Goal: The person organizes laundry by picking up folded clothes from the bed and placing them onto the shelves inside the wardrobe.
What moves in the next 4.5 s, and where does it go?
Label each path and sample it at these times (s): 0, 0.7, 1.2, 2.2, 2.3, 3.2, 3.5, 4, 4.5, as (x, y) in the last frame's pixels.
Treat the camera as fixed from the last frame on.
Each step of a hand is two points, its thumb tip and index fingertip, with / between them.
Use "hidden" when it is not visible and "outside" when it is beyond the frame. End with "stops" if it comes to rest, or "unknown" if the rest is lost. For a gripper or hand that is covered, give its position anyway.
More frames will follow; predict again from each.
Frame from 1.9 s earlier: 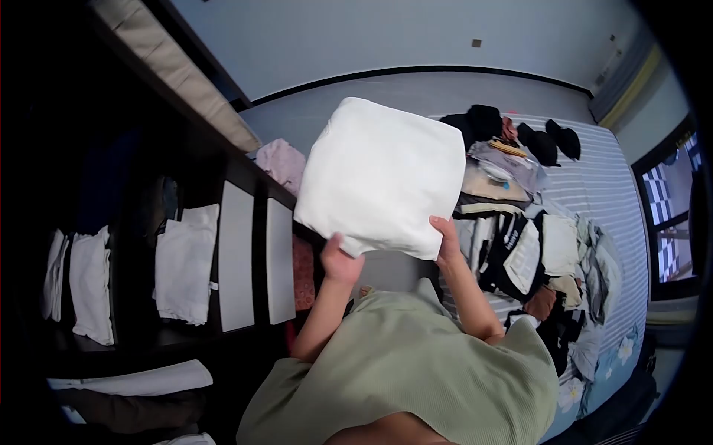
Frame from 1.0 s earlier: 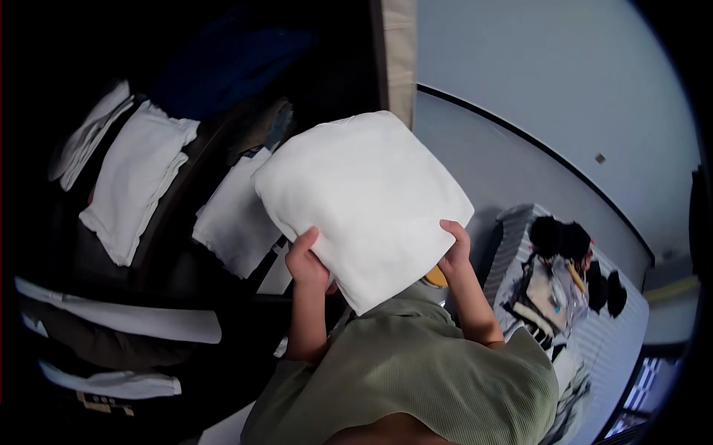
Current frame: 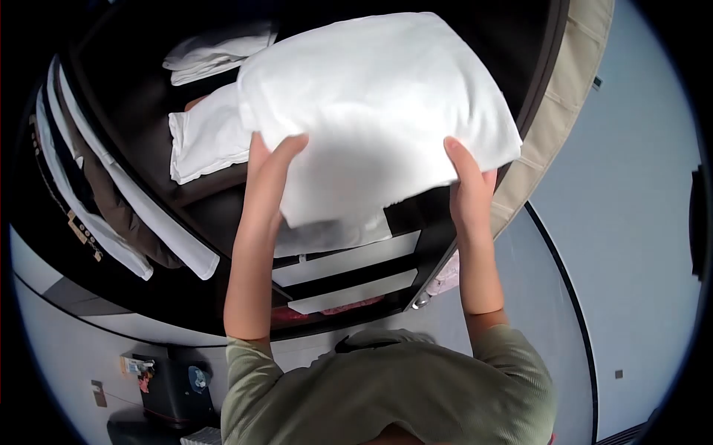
folded white garment: (377, 113) (363, 66) (358, 69) stops
left hand: (302, 135)/(288, 115) (303, 69)/(307, 70) (271, 93)/(283, 84) (314, 82)/(300, 75) (313, 82)/(293, 75) (347, 146)/(346, 115) (340, 192)/(348, 171) (367, 285)/(381, 274) (430, 393)/(446, 390)
right hand: (452, 139)/(466, 112) (421, 46)/(426, 38) (410, 7)/(393, 19) (418, 67)/(411, 50) (402, 71)/(398, 56) (376, 140)/(378, 111) (376, 190)/(384, 156) (394, 297)/(413, 273) (431, 410)/(457, 401)

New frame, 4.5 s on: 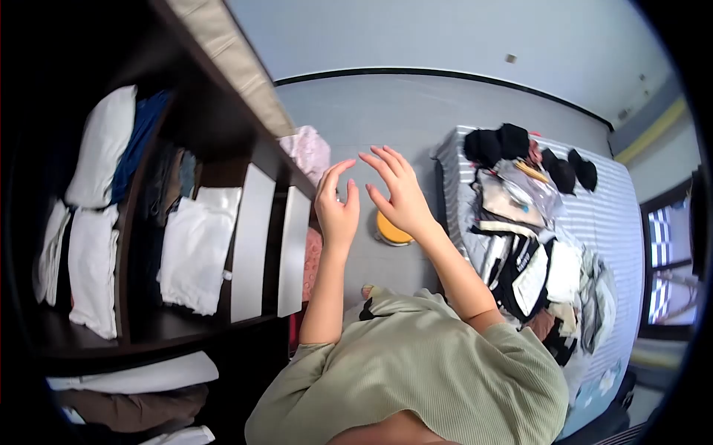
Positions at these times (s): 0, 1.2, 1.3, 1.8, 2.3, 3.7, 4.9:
folded cream trousers: (564, 271) (564, 271) (564, 271) (564, 271) (564, 271) (560, 272) (565, 292)
left hand: (351, 183)/(352, 165) (576, 299)/(583, 296) (575, 298)/(582, 296) (561, 281)/(565, 281) (554, 275)/(551, 274) (561, 259)/(556, 256) (566, 274)/(566, 256)
right hand: (374, 188)/(367, 157) (572, 317)/(586, 308) (572, 316)/(585, 309) (562, 287)/(571, 285) (550, 288)/(555, 295) (559, 300)/(561, 289) (572, 325)/(575, 316)

